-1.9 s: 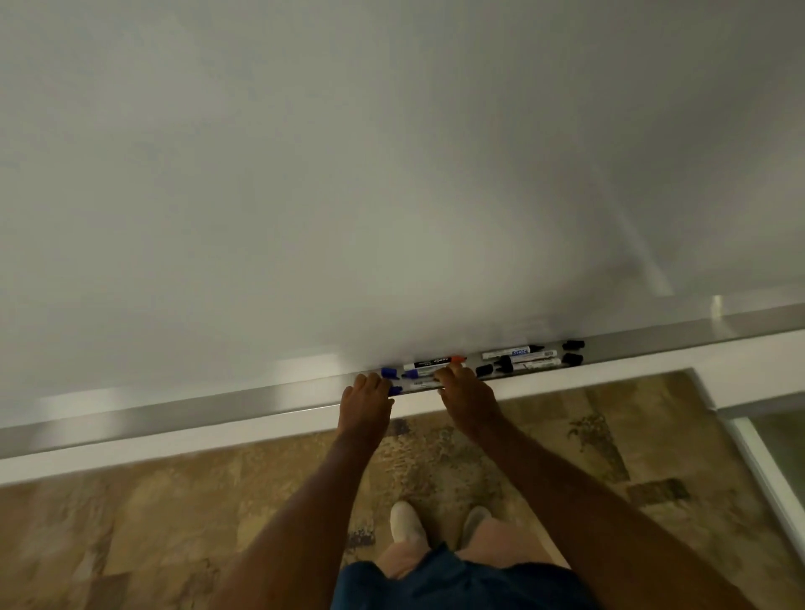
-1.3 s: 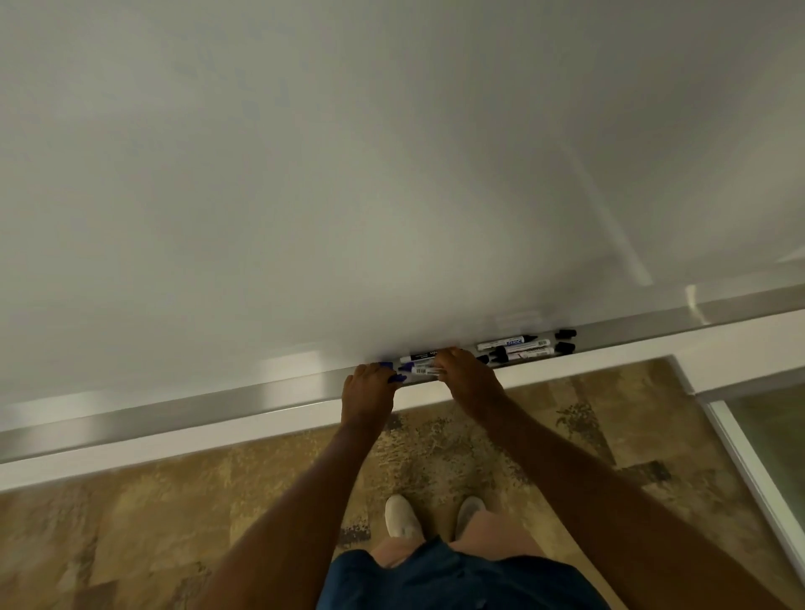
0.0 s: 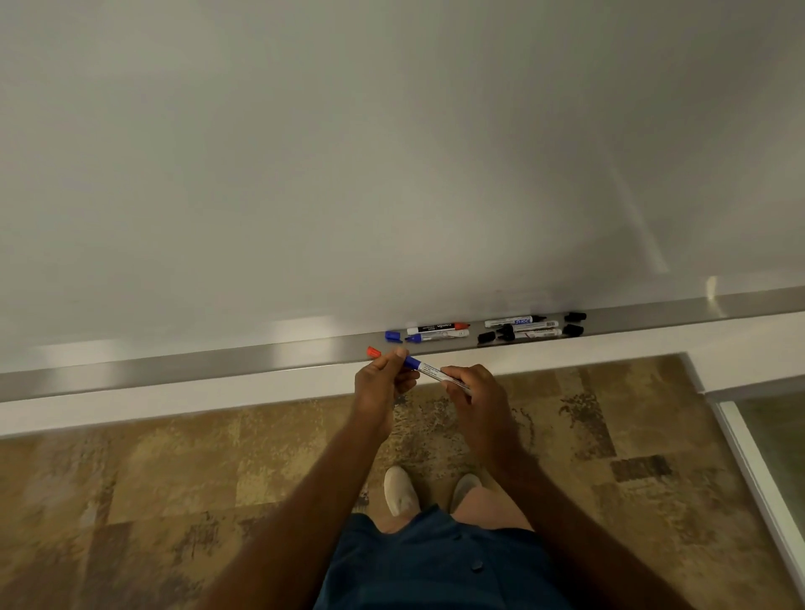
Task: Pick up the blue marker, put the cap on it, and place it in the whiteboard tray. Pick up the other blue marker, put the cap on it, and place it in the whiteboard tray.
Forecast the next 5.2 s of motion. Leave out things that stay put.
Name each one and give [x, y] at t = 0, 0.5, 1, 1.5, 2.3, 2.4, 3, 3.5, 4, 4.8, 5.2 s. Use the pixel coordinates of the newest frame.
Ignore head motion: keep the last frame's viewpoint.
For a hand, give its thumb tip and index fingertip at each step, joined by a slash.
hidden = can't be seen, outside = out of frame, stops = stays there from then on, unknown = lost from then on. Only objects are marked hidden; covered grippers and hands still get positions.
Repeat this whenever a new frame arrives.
blue marker with white barrel: [438, 375] [422, 378] [432, 352] [538, 337] [630, 317] stops
blue marker with white barrel: [439, 336] [439, 336] [439, 336] [439, 336] [455, 334] [454, 335] [400, 339] [361, 348] [350, 346] [399, 340] [417, 346]
blue marker cap: [405, 360] [397, 371] [411, 352] [513, 334] [607, 318] stops
blue marker cap: [394, 336] [394, 336] [394, 336] [394, 336] [394, 336] [394, 336] [394, 336] [398, 339] [402, 343] [448, 336] [446, 349]
left hand: [400, 354]/[412, 359] [386, 364]/[397, 366] [395, 348]/[399, 344] [431, 343]/[439, 334] [436, 350]/[443, 339] [437, 348]/[444, 338] [408, 343]/[405, 336] [362, 347]/[361, 343] [348, 341]/[344, 337] [394, 337]/[385, 331] [390, 335]/[397, 336]
right hand: [450, 380]/[448, 369] [431, 378]/[428, 370] [444, 352]/[438, 344] [555, 335]/[555, 337] [655, 313]/[647, 314] [653, 315]/[648, 313] [450, 332]/[439, 326] [399, 350]/[387, 334] [406, 350]/[401, 328] [446, 341]/[446, 330] [448, 356]/[448, 343]

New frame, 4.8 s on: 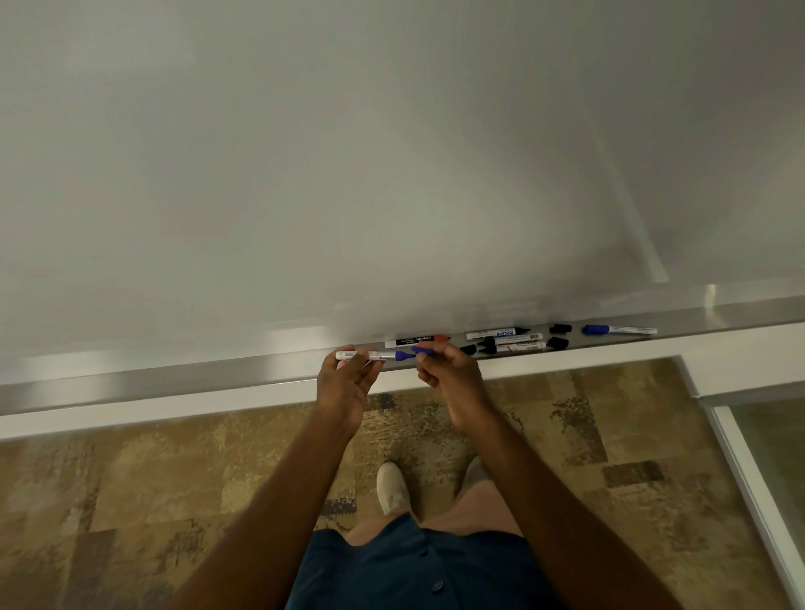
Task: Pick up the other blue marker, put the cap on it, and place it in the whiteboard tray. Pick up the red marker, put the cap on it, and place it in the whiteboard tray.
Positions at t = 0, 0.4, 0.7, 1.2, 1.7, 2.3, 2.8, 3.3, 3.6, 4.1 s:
blue marker with white barrel: [374, 356] [392, 362] [411, 361] [540, 340] [605, 337] stops
red marker with black-and-white barrel: [416, 341] [416, 341] [416, 341] [416, 341] [416, 341] [419, 350] [318, 363] [305, 385] [339, 374] [397, 364]
blue marker cap: [424, 352] [422, 366] [443, 367] [568, 340] [634, 338] stops
red marker cap: [348, 367] [348, 367] [348, 367] [348, 367] [348, 367] [348, 367] [348, 367] [364, 365] [382, 363] [420, 360]
left hand: [366, 354]/[357, 347] [361, 352]/[369, 353] [386, 350]/[395, 351] [436, 348]/[439, 337] [438, 360]/[440, 338] [440, 353]/[436, 346] [326, 367]/[326, 350] [311, 386]/[320, 373] [344, 374]/[353, 364] [397, 365]/[404, 361]
right hand: [421, 359]/[420, 347] [422, 375]/[422, 361] [446, 370]/[445, 360] [565, 344]/[562, 334] [638, 340]/[636, 333] [578, 339]/[573, 330] [378, 371]/[364, 356] [368, 369]/[359, 359] [378, 368]/[378, 361] [427, 365]/[424, 353]

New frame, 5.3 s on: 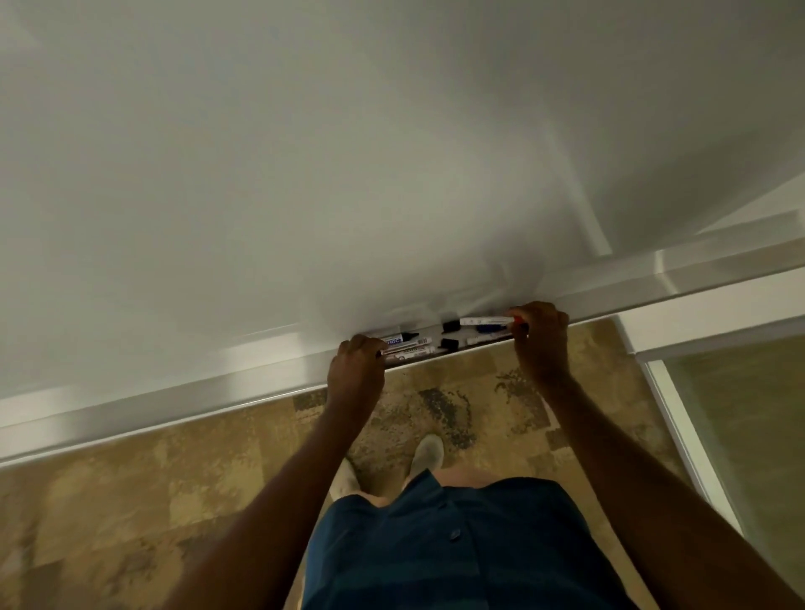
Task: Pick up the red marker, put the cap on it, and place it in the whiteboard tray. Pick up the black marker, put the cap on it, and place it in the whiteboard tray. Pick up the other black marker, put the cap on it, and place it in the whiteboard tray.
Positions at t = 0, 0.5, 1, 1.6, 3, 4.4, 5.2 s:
black marker with white barrel: [410, 353] [418, 349] [414, 353] [365, 353] [335, 389] [505, 317] [503, 318]
black marker cap: [449, 345] [449, 345] [447, 343] [434, 354] [371, 391] [532, 315] [534, 312]
left hand: [378, 356]/[382, 348] [408, 367]/[411, 350] [399, 367]/[406, 344] [358, 355]/[357, 348] [307, 385]/[314, 385] [400, 359]/[406, 346] [378, 365]/[379, 350]
right hand: [519, 326]/[514, 315] [475, 326]/[474, 323] [453, 345]/[451, 335] [430, 362]/[428, 349] [379, 399]/[371, 385] [532, 319]/[529, 308] [423, 355]/[420, 345]

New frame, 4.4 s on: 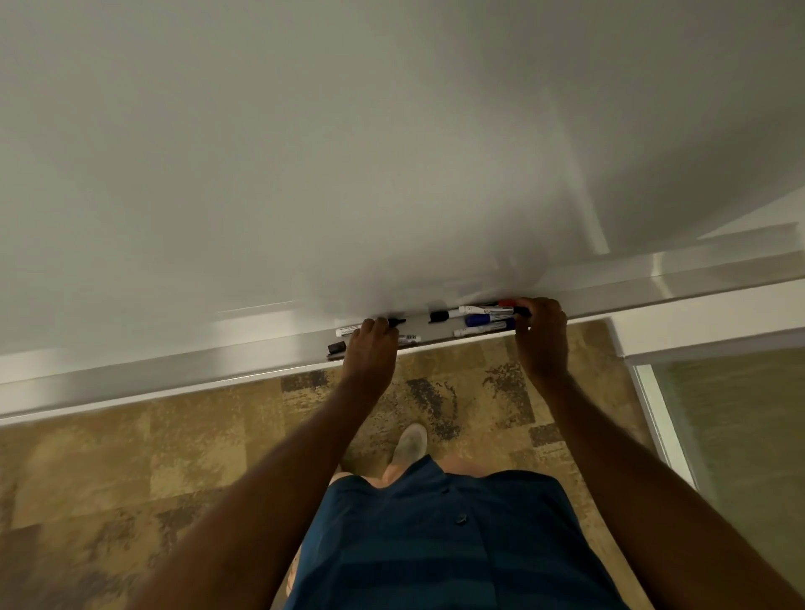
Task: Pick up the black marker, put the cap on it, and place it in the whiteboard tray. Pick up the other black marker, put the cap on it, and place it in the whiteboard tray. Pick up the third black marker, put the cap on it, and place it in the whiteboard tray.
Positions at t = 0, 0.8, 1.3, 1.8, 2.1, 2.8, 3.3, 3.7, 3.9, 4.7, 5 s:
black marker with white barrel: [400, 340] [396, 340] [405, 347] [388, 346] [376, 350] [394, 348] [493, 316] stops
black marker with blue-lettered barrel: [366, 327] [366, 327] [366, 327] [366, 327] [366, 327] [366, 327] [366, 327] [373, 327] [372, 328] [343, 348] [334, 349]
black marker cap: [337, 348] [340, 350] [343, 350] [329, 340] [339, 348] [365, 342] [459, 317] [463, 324] stops
black marker cap: [439, 316] [439, 316] [439, 316] [439, 316] [439, 316] [439, 316] [439, 316] [439, 316] [439, 316] [407, 331] [391, 345]
left hand: [384, 346]/[392, 333] [361, 351]/[363, 335] [337, 359]/[342, 351] [318, 345]/[323, 340] [323, 349]/[330, 346] [352, 337]/[358, 340] [366, 339]/[374, 335] [359, 357]/[368, 337] [362, 357]/[369, 329] [324, 360]/[340, 343] [321, 356]/[333, 343]
right hand: [520, 314]/[518, 303] [407, 343]/[405, 333] [418, 353]/[414, 339] [398, 357]/[394, 342] [388, 360]/[383, 345] [412, 352]/[408, 339] [504, 316]/[500, 309] [505, 326]/[509, 310] [500, 324]/[502, 308] [401, 336]/[402, 326] [376, 353]/[379, 339]

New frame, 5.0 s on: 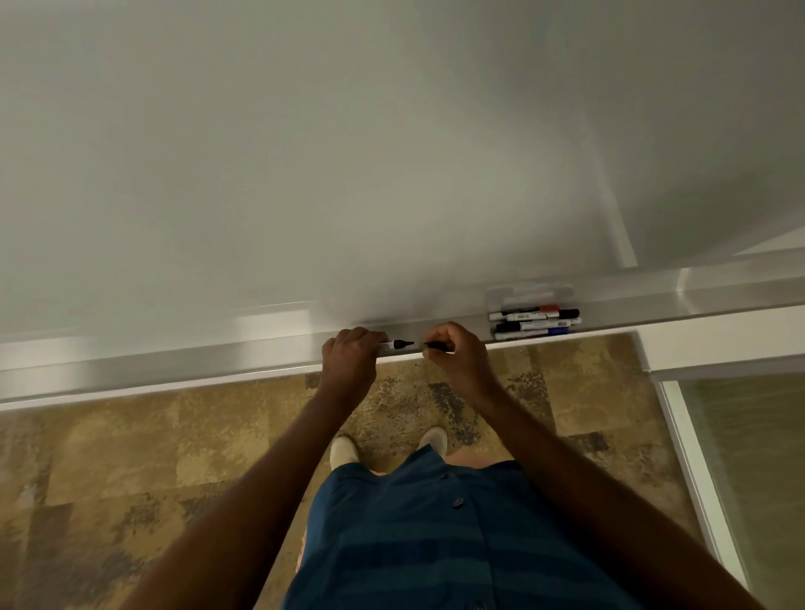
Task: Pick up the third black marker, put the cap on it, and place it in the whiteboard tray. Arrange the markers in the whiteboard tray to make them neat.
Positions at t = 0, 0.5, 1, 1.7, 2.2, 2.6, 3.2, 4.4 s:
black marker with white barrel: [538, 316] [538, 316] [538, 316] [538, 316] [538, 316] [538, 316] [541, 318] [427, 330]
black marker with white barrel: [535, 325] [535, 325] [535, 325] [535, 325] [535, 325] [535, 325] [531, 326] [431, 335]
black marker with blue-lettered barrel: [381, 346] [377, 354] [367, 353] [343, 341] [337, 354] stops
black marker cap: [508, 327] [508, 327] [508, 327] [508, 327] [508, 327] [508, 327] [506, 329] [404, 339]
black marker cap: [436, 345] [402, 355] [389, 351] [352, 325] [306, 355] [308, 359] hidden hidden
left hand: [371, 351]/[382, 339] [364, 359]/[372, 349] [348, 360]/[359, 349] [333, 348]/[337, 340] [335, 355]/[340, 358] [340, 352]/[347, 359] [344, 363]/[336, 341] [311, 363]/[317, 351]
right hand: [425, 351]/[428, 338] [402, 361]/[393, 344] [385, 358]/[380, 348] [372, 349]/[377, 328] [440, 345]/[437, 337] [516, 337]/[517, 325] [532, 338]/[521, 311] [419, 340]/[403, 326]

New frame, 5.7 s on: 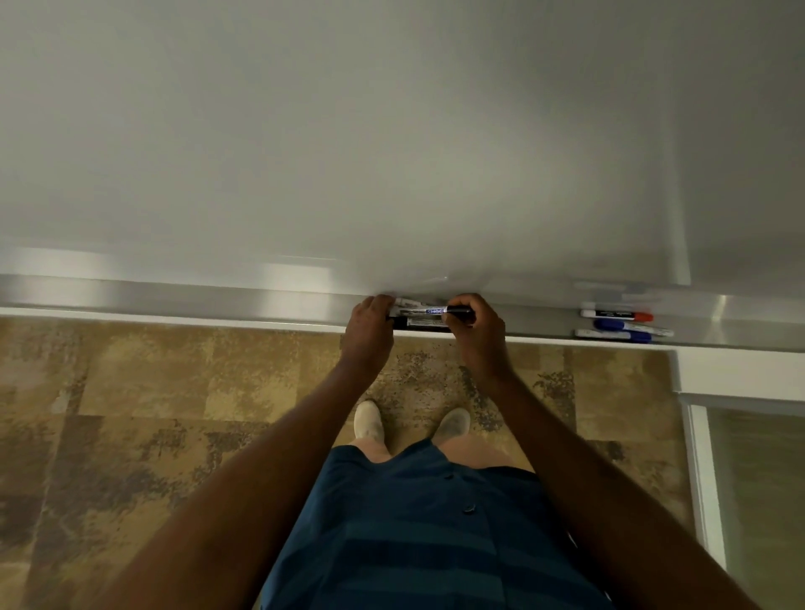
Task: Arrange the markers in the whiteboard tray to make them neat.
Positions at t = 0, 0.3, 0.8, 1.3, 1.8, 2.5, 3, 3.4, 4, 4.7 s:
blue marker with white barrel: [634, 328] [634, 328] [634, 328] [634, 328] [634, 328] [634, 328] [634, 328] [635, 328] [613, 334] [563, 326]
blue marker with white barrel: [611, 335] [611, 335] [611, 335] [611, 335] [611, 335] [611, 335] [611, 335] [602, 335] [578, 335] [533, 332]
red marker with black-and-white barrel: [616, 314] [616, 314] [616, 314] [616, 314] [616, 314] [616, 314] [616, 314] [610, 315] [572, 325] [522, 323]
black marker with white barrel: [421, 303] [421, 303] [421, 303] [440, 310] [443, 305] [429, 310] [421, 304] stops
black marker with blue-lettered barrel: [433, 311] [450, 309] [422, 314] [428, 317] [427, 316] [428, 319] [419, 314] stops
black marker cap: hidden hidden [465, 306] [440, 305] [412, 304] [387, 302] stops
black marker cap: [459, 311] [465, 306] [399, 314] [408, 314] [403, 313] [387, 311] [375, 309] stops
left hand: [388, 320]/[393, 302] [385, 323]/[393, 305] [386, 322]/[387, 301] [394, 327]/[401, 311] [389, 326]/[397, 312] [405, 332]/[421, 310] [404, 338]/[420, 314] [411, 349]/[420, 316] [410, 347]/[419, 312] [405, 340]/[418, 310]
right hand: [449, 317]/[452, 305] [445, 315]/[459, 297] [439, 318]/[428, 305] [452, 317]/[450, 303] [454, 310]/[458, 300] [457, 327]/[450, 314] [593, 354]/[616, 326] [605, 358]/[623, 321] [593, 348]/[585, 327] [546, 330]/[531, 317]

